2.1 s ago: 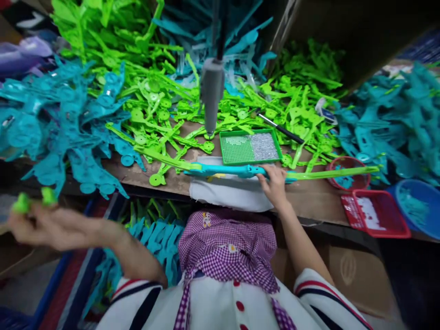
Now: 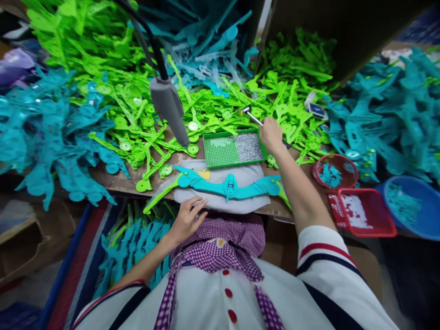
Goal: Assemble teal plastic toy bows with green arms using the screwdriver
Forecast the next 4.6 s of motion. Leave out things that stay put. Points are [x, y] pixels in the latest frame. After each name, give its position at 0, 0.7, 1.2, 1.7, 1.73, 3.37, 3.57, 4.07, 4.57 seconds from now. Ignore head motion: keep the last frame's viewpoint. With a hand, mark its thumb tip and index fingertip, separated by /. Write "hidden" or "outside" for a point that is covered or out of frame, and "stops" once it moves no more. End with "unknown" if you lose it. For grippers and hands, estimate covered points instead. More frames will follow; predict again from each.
teal toy bow with green arms: [230, 188] [223, 186] [224, 186] [221, 182] [221, 181] [216, 182] stops
small hammer with black handle: [264, 126] [319, 258] [331, 251] [334, 217] [330, 214] [275, 215] [275, 215] [272, 217] [284, 218]
left hand: [204, 213]/[208, 199] [266, 197]/[270, 181] [279, 183]/[274, 187] [272, 182]/[272, 172] [268, 184]/[269, 171] [242, 191]/[243, 182] [249, 190]/[244, 181] [247, 190]/[243, 181] [247, 189]/[246, 177]
right hand: [257, 124]/[259, 123] [326, 245]/[318, 240] [333, 234]/[330, 247] [325, 204]/[322, 212] [322, 203]/[318, 210] [273, 198]/[268, 210] [275, 200]/[270, 212] [275, 203]/[268, 214] [280, 207]/[273, 210]

